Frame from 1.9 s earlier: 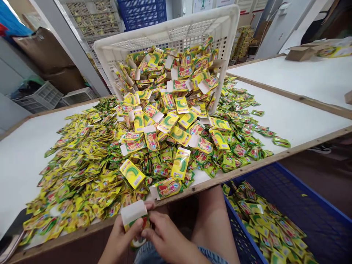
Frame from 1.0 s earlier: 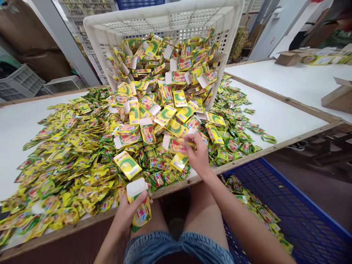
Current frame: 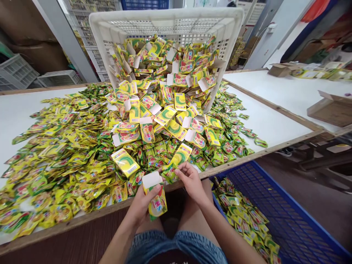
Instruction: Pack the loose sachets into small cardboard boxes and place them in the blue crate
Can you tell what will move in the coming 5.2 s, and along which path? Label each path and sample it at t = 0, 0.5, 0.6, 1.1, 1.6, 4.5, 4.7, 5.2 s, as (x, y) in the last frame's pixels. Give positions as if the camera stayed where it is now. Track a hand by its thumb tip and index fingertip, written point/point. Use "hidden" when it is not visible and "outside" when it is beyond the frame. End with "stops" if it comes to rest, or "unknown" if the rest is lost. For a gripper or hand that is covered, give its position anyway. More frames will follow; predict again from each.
small yellow cardboard box: (155, 196) (157, 200) (157, 201) (168, 209) (174, 215) (176, 174) (169, 175) (170, 176)
bunch of yellow-green sachets: (171, 173) (180, 176) (183, 177) (183, 180) (186, 183) hidden hidden hidden
left hand: (161, 184)/(162, 175) (160, 187)/(162, 175) (161, 188)/(161, 175) (171, 196)/(170, 181) (176, 199)/(175, 185) (171, 179)/(167, 169) (167, 176)/(168, 172) (167, 176)/(169, 172)
right hand: (177, 170)/(179, 170) (198, 173)/(199, 175) (200, 174)/(201, 175) (196, 177)/(194, 172) (201, 184)/(190, 176) (184, 177)/(184, 168) (178, 175)/(173, 170) (174, 175)/(171, 172)

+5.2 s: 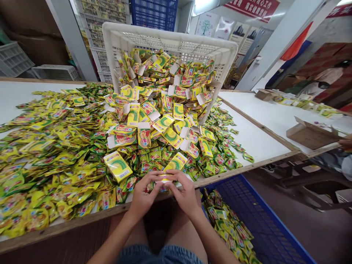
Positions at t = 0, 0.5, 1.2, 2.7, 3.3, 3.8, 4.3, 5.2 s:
small yellow cardboard box: (164, 183) (164, 183) (213, 190) hidden hidden hidden hidden hidden
small yellow cardboard box: (176, 164) (176, 164) (174, 167) (136, 182) (150, 191) (161, 188) (169, 183) (167, 180)
bunch of yellow-green sachets: hidden hidden hidden (170, 175) (173, 173) (171, 176) (172, 182) hidden
left hand: (161, 182)/(163, 179) (162, 181)/(165, 178) (174, 175)/(167, 160) (145, 176)/(152, 165) (159, 180)/(161, 173) (178, 189)/(174, 178) (181, 192)/(179, 170) (177, 185)/(174, 169)
right hand: (168, 181)/(165, 179) (170, 180)/(165, 178) (217, 190)/(214, 180) (176, 171)/(176, 166) (176, 173)/(175, 169) (180, 174)/(171, 171) (181, 180)/(171, 179) (173, 176)/(171, 176)

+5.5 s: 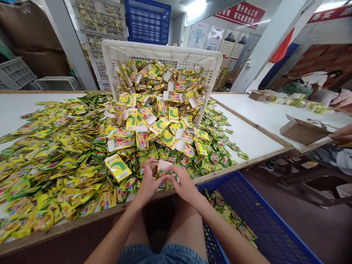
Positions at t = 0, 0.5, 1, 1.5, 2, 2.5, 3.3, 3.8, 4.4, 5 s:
small yellow cardboard box: (118, 168) (118, 168) (118, 168) (118, 168) (118, 168) (120, 166) (132, 189) (117, 185) (131, 181) (139, 180)
left hand: (168, 175)/(159, 164) (163, 174)/(163, 166) (163, 175)/(164, 171) (164, 170)/(166, 168) (160, 177)/(165, 170) (124, 163)/(110, 155) (119, 180)/(116, 178) (131, 179)/(129, 173) (141, 178)/(146, 173) (149, 178)/(152, 172)
right hand: (169, 176)/(167, 172) (172, 173)/(169, 167) (167, 175)/(165, 172) (168, 170)/(167, 169) (169, 177)/(164, 173) (202, 186)/(200, 184) (137, 190)/(137, 176) (151, 172)/(152, 168) (158, 164)/(156, 166) (162, 169)/(162, 165)

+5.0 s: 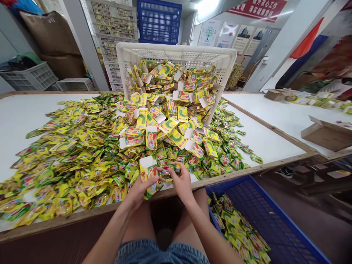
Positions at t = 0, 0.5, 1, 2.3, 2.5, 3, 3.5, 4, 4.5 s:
small yellow cardboard box: (150, 177) (163, 181) (163, 191) (179, 172) (180, 173) (185, 175) (186, 177) stops
bunch of yellow-green sachets: (168, 171) (178, 164) (173, 178) hidden hidden hidden hidden hidden hidden
left hand: (159, 176)/(161, 170) (175, 191)/(172, 186) (178, 193)/(178, 189) (188, 175)/(188, 166) (188, 178)/(182, 164) (182, 176)/(185, 168) (184, 175)/(186, 168) (186, 170)/(188, 168) (186, 176)/(188, 171)
right hand: (171, 167)/(171, 164) (180, 168)/(175, 165) (175, 179)/(167, 176) (184, 173)/(178, 170) (187, 173)/(184, 167) (192, 173)/(188, 170) (192, 172)/(188, 168) (192, 170)/(190, 170) (196, 176)/(189, 172)

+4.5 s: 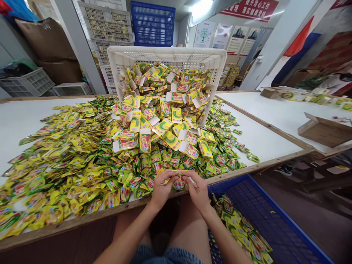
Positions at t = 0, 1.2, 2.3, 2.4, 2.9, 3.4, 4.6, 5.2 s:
small yellow cardboard box: (189, 150) (139, 169) (142, 192) (147, 192) (160, 188) (163, 189) (170, 176) (166, 178)
bunch of yellow-green sachets: hidden (162, 175) (161, 174) (165, 172) (167, 172) (171, 173) hidden hidden
left hand: (178, 178)/(180, 173) (151, 162)/(150, 155) (145, 182)/(150, 170) (151, 182)/(154, 170) (174, 186)/(171, 182) (178, 187)/(176, 184) (167, 181)/(163, 167) (160, 180)/(166, 174)
right hand: (188, 178)/(182, 174) (162, 172)/(164, 168) (167, 170)/(164, 170) (164, 173)/(163, 172) (172, 173)/(169, 168) (177, 175)/(174, 174) (177, 176)/(178, 171) (174, 177)/(169, 175)

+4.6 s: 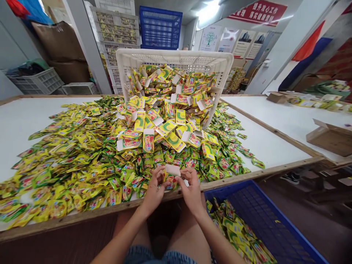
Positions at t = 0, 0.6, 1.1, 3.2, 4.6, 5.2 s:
small yellow cardboard box: (172, 177) (168, 179) (168, 182) (258, 234) hidden hidden
small yellow cardboard box: (149, 141) (149, 141) (149, 141) (150, 139) (121, 194) (138, 198)
bunch of yellow-green sachets: hidden hidden hidden hidden (143, 178) (158, 180)
left hand: (169, 182)/(165, 168) (162, 180)/(169, 175) (166, 180)/(168, 178) (155, 143)/(145, 133) (132, 188)/(135, 180) (149, 191)/(152, 184)
right hand: (179, 177)/(180, 172) (176, 178)/(171, 176) (173, 179)/(170, 177) (247, 216)/(258, 209) (142, 181)/(142, 178) (160, 180)/(160, 177)

